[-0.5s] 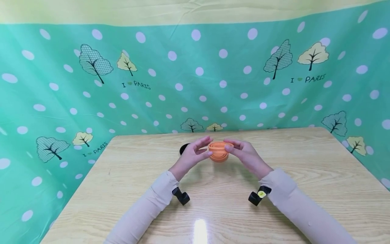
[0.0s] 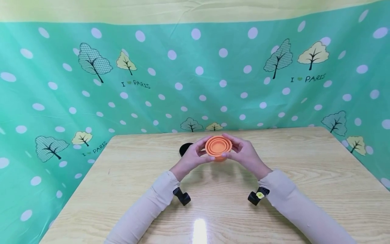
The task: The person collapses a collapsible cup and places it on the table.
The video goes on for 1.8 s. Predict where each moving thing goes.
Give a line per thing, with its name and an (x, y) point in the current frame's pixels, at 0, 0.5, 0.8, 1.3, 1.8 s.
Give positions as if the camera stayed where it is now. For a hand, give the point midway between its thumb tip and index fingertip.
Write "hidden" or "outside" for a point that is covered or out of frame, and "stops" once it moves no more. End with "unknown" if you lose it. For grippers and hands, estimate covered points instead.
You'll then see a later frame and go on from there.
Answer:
orange collapsible cup: (218, 146) (220, 147) (222, 147) (229, 145) (240, 145)
left hand: (214, 147) (215, 148) (217, 147) (208, 147) (198, 147)
right hand: (220, 144) (222, 145) (222, 146) (229, 145) (240, 144)

